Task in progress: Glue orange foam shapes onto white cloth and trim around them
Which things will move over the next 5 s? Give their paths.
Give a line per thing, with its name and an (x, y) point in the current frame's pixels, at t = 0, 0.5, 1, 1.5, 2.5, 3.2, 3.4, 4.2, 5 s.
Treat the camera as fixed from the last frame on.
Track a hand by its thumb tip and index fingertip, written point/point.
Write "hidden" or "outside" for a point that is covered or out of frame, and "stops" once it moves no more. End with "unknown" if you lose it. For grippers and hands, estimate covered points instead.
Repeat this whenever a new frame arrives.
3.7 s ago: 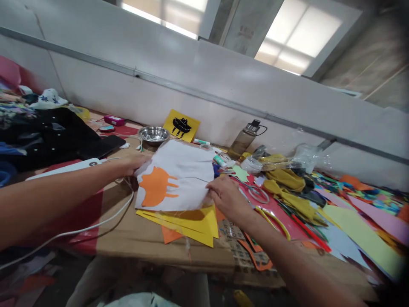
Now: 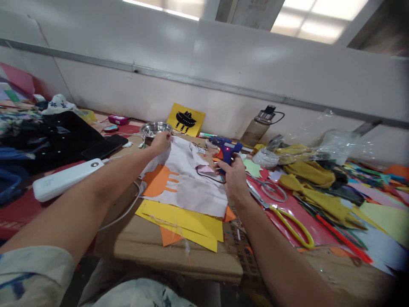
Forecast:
white cloth: (187, 177) (192, 178) (197, 171) (188, 168) (177, 162) stops
orange foam shape: (158, 181) (159, 187) (172, 172) (174, 169) stops
blue hot glue gun: (226, 149) (232, 148) (247, 142) (206, 156) (197, 167) (190, 173) (190, 173) (188, 174) (193, 174)
left hand: (171, 137)/(172, 137) (189, 178)/(193, 175) (194, 157)/(196, 158) (170, 183)/(170, 180) (170, 176)/(169, 177) (170, 175)/(166, 179) (169, 169)/(163, 176) (165, 178)/(166, 179) (166, 181)/(167, 181)
right hand: (217, 160)/(225, 154) (221, 159)/(230, 153) (233, 153)/(244, 147) (204, 168)/(207, 161) (200, 182)/(199, 166) (193, 183)/(189, 172) (193, 183)/(189, 172) (189, 183)/(188, 175) (197, 184)/(197, 178)

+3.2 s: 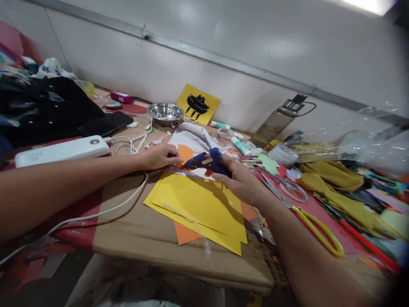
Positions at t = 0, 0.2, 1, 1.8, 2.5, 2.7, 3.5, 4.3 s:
blue hot glue gun: (208, 160) (208, 160) (206, 162) (212, 163) (213, 164) (209, 163) (205, 165) (219, 163)
left hand: (182, 161)/(176, 166) (182, 155)/(173, 162) (176, 165)/(176, 167) (177, 168)/(178, 168) stops
right hand: (211, 173)/(206, 160) (211, 172)/(206, 160) (208, 173)/(205, 163) (217, 174)/(215, 168) (216, 175)/(213, 166) (213, 174)/(208, 164) (209, 177)/(206, 168) (222, 175)/(220, 170)

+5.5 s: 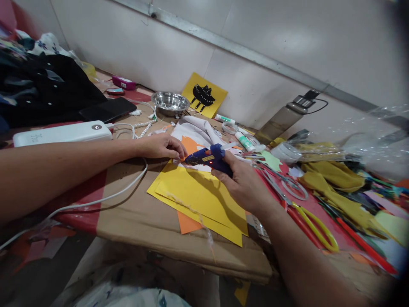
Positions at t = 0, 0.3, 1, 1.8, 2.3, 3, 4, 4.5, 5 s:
blue hot glue gun: (210, 157) (209, 157) (208, 157) (217, 157) (241, 145) hidden (242, 147) stops
right hand: (215, 169)/(211, 159) (214, 170)/(209, 158) (211, 170)/(207, 159) (220, 169)/(218, 160) (240, 152)/(243, 152) unknown

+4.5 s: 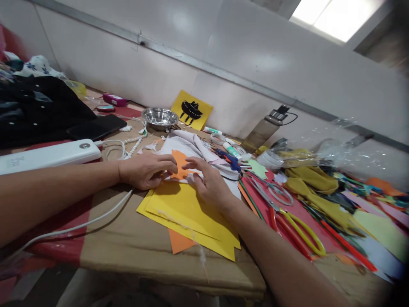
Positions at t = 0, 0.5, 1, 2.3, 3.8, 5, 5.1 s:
left hand: (159, 177)/(173, 177) (167, 168)/(171, 160) (167, 169)/(171, 160) (160, 152)/(165, 147) (183, 178)/(181, 155) (182, 175)/(182, 158) (182, 178)/(182, 158)
right hand: (195, 176)/(185, 161) (186, 187)/(166, 171) (186, 175)/(183, 174) (184, 176)/(176, 160) (186, 176)/(187, 156) (194, 184)/(190, 166) (196, 186)/(191, 170)

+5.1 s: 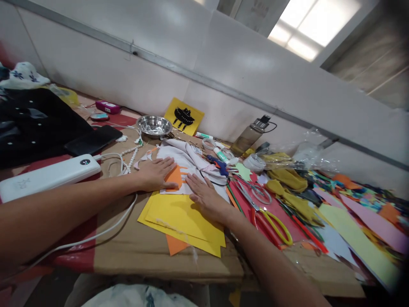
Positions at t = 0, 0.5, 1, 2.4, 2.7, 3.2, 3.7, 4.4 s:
blue hot glue gun: (219, 165) (219, 163) (229, 153) (196, 184) (194, 184) (193, 185) (192, 186) (194, 189)
left hand: (178, 187)/(177, 167) (175, 176)/(173, 178) (166, 193)/(168, 192) (167, 186)/(168, 191) (167, 187)/(168, 190) (165, 188)/(168, 190) stops
right hand: (190, 194)/(186, 179) (220, 167)/(222, 169) (227, 163)/(229, 161) (204, 202)/(201, 184) (202, 202)/(199, 184) (201, 202)/(198, 182) (200, 204)/(195, 183) (201, 207)/(192, 189)

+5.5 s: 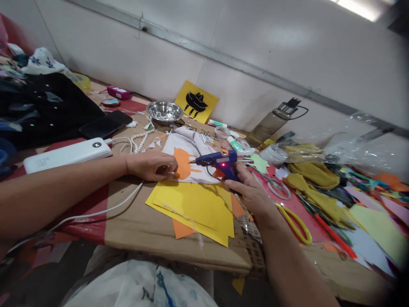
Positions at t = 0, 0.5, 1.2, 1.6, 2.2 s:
blue hot glue gun: (220, 162) (252, 148) (218, 135) (223, 145) (223, 145)
left hand: (168, 176)/(169, 179) (168, 175)/(174, 177) (170, 155)/(171, 157) (168, 152)/(170, 153) (171, 155)/(171, 156)
right hand: (223, 180)/(221, 163) (243, 152)/(251, 153) (221, 136)/(224, 131) (178, 181)/(174, 182) (192, 167)/(189, 163)

